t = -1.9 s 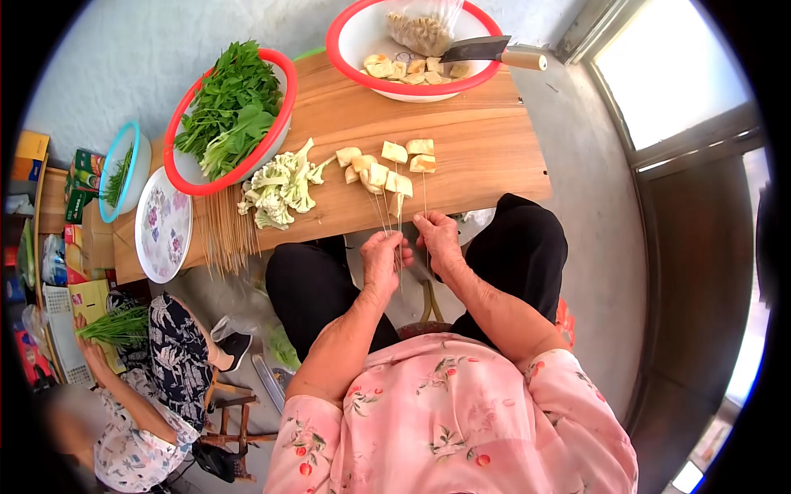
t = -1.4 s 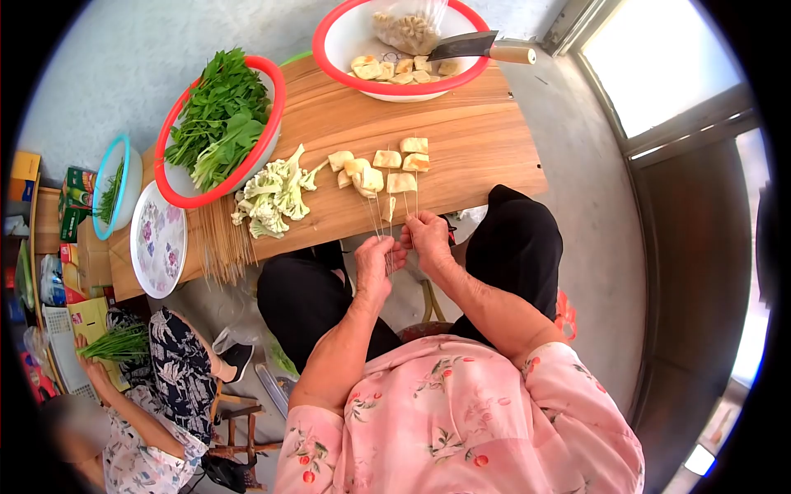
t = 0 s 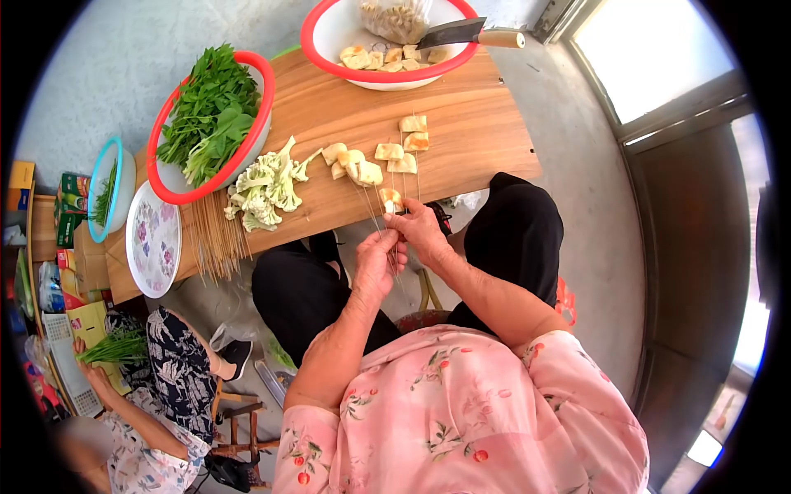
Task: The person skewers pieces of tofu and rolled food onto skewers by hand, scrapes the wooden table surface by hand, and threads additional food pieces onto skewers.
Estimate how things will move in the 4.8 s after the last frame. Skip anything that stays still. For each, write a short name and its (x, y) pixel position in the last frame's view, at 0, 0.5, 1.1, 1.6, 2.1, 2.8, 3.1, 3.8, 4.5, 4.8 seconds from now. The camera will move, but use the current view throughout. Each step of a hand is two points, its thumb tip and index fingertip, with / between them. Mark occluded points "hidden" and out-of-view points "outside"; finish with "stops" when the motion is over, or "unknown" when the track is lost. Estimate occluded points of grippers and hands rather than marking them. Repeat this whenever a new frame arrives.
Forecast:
skewer with large tofu slice: (391, 201) (396, 177) (395, 162) (427, 114) (441, 143) hidden hidden hidden hidden (375, 126)
bunch of tofu skewers: (353, 167) (353, 167) (352, 161) (358, 156) (357, 157) (355, 149) stops
left hand: (394, 229)/(397, 233) (395, 237)/(398, 240) (387, 230)/(393, 235) (398, 229)/(400, 229) (399, 225)/(401, 225) (394, 263)/(386, 249) (297, 372)/(294, 364) (284, 351)/(270, 349) (219, 328)/(214, 318) (273, 207)/(273, 200)
right hand: (387, 216)/(398, 204) (401, 181)/(399, 177) (401, 186)/(397, 187) (429, 160)/(426, 157) (435, 167)/(437, 161) (399, 203)/(406, 196) (412, 204)/(417, 191) (416, 196)/(420, 181) (416, 186)/(418, 184) (412, 179)/(410, 176)

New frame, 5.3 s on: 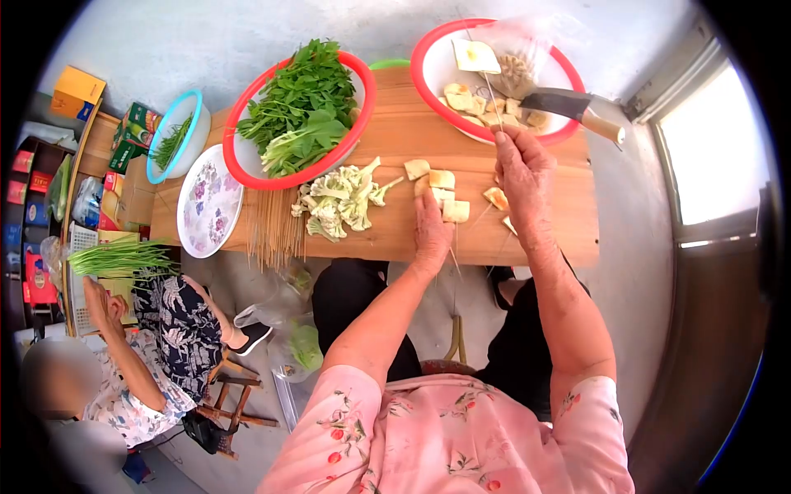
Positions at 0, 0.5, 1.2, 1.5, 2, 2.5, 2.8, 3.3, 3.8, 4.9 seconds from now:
red-rimmed white basin of tofu: (497, 82) (497, 82) (503, 99) (494, 106) stops
skewer with large tofu slice: (477, 59) (567, 62) (597, 73) (593, 73) (580, 73) (464, 83) (433, 105) (424, 132) (418, 140) (438, 126)
tofu piece: hidden hidden (476, 107) (468, 113) (475, 95) (407, 106) (380, 102) (371, 108) (374, 106) (421, 100)
bunch of tofu skewers: (438, 191) (451, 179) stops
left hand: (452, 221)/(427, 186) (434, 129)/(434, 117) (505, 165)/(499, 152) (456, 117)/(454, 114) (474, 101)/(470, 102) (389, 100)/(405, 99) (367, 101)/(378, 97) (354, 106)/(363, 111) (359, 106)/(366, 109) (440, 121)/(439, 117)
right hand: (499, 137)/(492, 134) (558, 126)/(550, 122) (585, 127)/(577, 120) (582, 126)/(574, 120) (572, 125)/(564, 117) (495, 142)/(488, 132) (476, 155)/(470, 147) (478, 167)/(473, 159) (471, 172)/(468, 165) (464, 160)/(462, 154)

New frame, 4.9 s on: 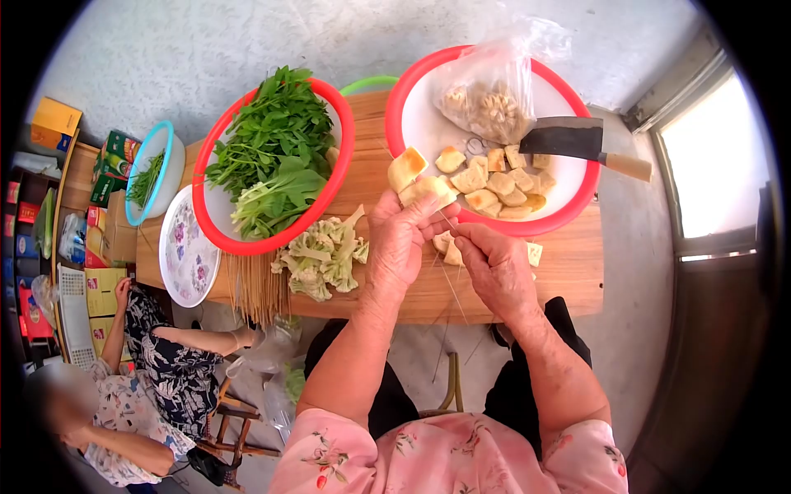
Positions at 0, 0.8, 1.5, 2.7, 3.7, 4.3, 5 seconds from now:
skewer with large tofu slice: (429, 195) (405, 186) (398, 199) (390, 198) (413, 202) (592, 203) (539, 234)
tofu piece: (407, 168) (380, 150) (373, 168) (366, 162) (397, 170) (596, 175) (541, 232)
left hand: (432, 191)/(431, 177) (387, 176)/(407, 171) (364, 173)/(382, 166) (342, 172)/(361, 161) (380, 178)/(395, 174) (377, 197)/(382, 193) (364, 194)/(370, 190)
right hand: (462, 241)/(459, 233) (444, 246)/(440, 241) (439, 251)/(437, 246) (438, 247)/(437, 245) (457, 250)/(459, 247) (575, 273)/(569, 265) (518, 293)/(523, 285)

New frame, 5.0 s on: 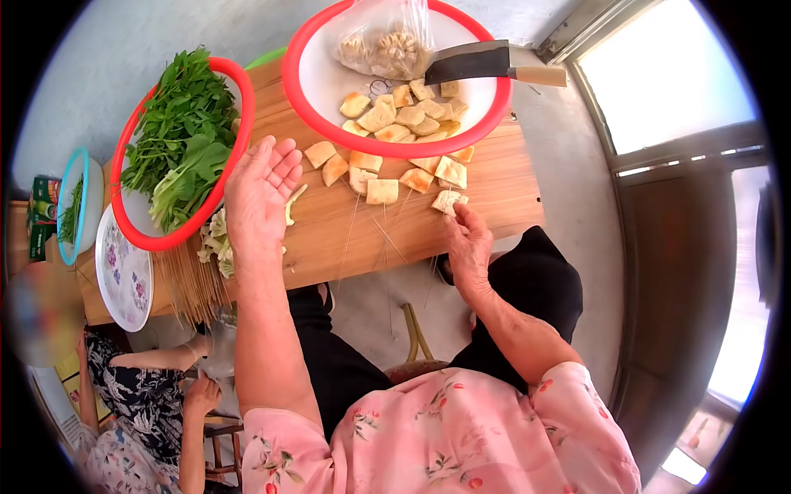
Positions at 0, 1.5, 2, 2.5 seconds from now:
tofu skewer: (450, 189) (430, 208) stops
left hand: (264, 142)/(272, 140) (215, 332)/(217, 332) (218, 320)/(221, 321) (226, 325)/(229, 323)
right hand: (451, 217)/(455, 209) (340, 300)/(336, 298) stops

